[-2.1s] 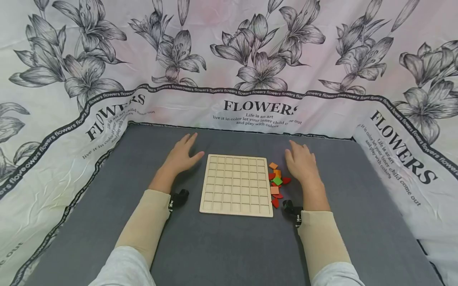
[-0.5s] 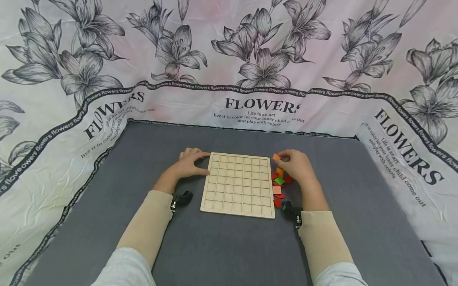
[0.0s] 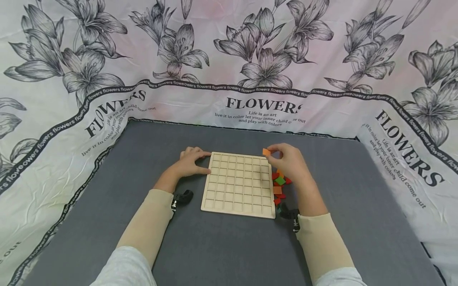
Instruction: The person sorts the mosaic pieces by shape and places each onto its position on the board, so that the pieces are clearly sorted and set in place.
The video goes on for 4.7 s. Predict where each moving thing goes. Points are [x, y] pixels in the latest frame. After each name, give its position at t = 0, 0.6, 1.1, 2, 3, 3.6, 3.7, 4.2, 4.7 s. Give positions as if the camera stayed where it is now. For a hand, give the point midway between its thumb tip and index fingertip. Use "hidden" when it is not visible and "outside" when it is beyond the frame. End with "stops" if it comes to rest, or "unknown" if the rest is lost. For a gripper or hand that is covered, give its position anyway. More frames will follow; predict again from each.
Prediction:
salmon square tile: [267, 153] [248, 154] [236, 157] [223, 168] stops
right hand: [270, 153] [252, 156] [240, 158] [226, 167] [227, 171] [227, 171] [228, 169] [238, 164] [257, 157]

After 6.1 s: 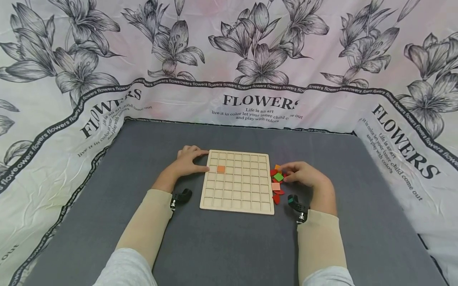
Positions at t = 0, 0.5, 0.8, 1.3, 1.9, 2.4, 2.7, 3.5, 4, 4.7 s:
green square tile: [278, 177] [279, 177] [278, 176] [278, 174] [280, 162] [266, 154] [252, 152] [230, 165] [229, 170] [229, 169]
right hand: [283, 174] [282, 176] [282, 175] [283, 174] [284, 163] [270, 155] [257, 154] [235, 165] [233, 171] [233, 170]

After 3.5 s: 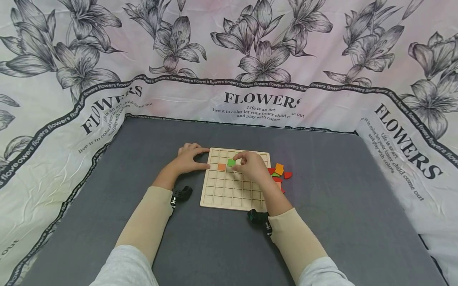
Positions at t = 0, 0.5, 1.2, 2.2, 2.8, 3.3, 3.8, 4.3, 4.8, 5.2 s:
orange square tile: [279, 168] [279, 168] [279, 168] [279, 168] [279, 168] [279, 168] [279, 169] [282, 167] [285, 156] [274, 151]
right hand: [236, 163] [234, 169] [234, 168] [266, 145] [290, 147] [288, 164] [285, 174] [289, 170] [292, 158] [281, 153]

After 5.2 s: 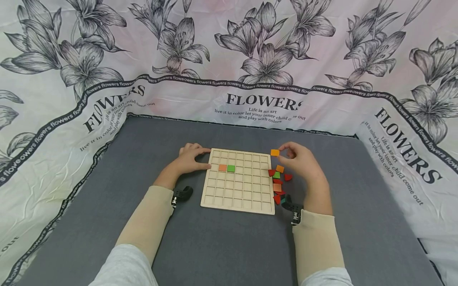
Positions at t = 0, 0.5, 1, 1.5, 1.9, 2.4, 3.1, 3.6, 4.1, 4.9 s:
orange square tile: [275, 153] [255, 155] [241, 164] [240, 168] stops
right hand: [282, 155] [261, 157] [247, 164] [247, 169] [246, 169] [252, 160] [272, 153] [286, 156] [287, 166] [287, 169]

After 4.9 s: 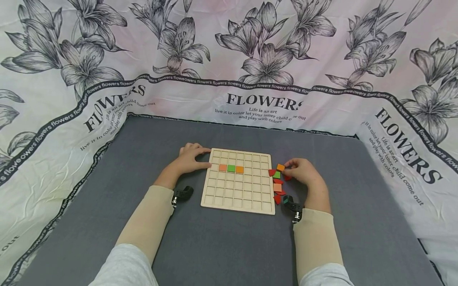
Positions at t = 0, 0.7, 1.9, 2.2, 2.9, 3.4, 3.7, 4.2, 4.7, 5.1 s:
orange square tile: [281, 168] [284, 156] [252, 162] [248, 167] stops
right hand: [287, 169] [290, 158] [259, 163] [256, 167] [255, 170] [255, 165] [260, 158] [273, 153] [284, 158] [283, 169]

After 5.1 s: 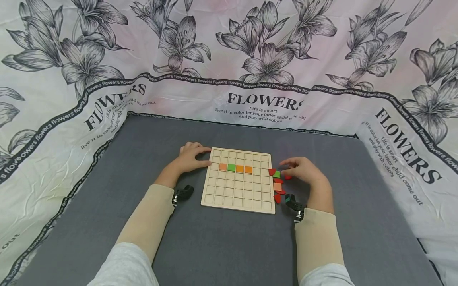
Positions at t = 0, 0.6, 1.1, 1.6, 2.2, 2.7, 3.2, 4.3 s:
green square tile: [277, 174] [276, 172] [281, 162] [280, 155] [264, 158] [257, 167] [257, 170] [257, 171]
right hand: [283, 168] [282, 172] [288, 164] [286, 157] [270, 160] [265, 167] stops

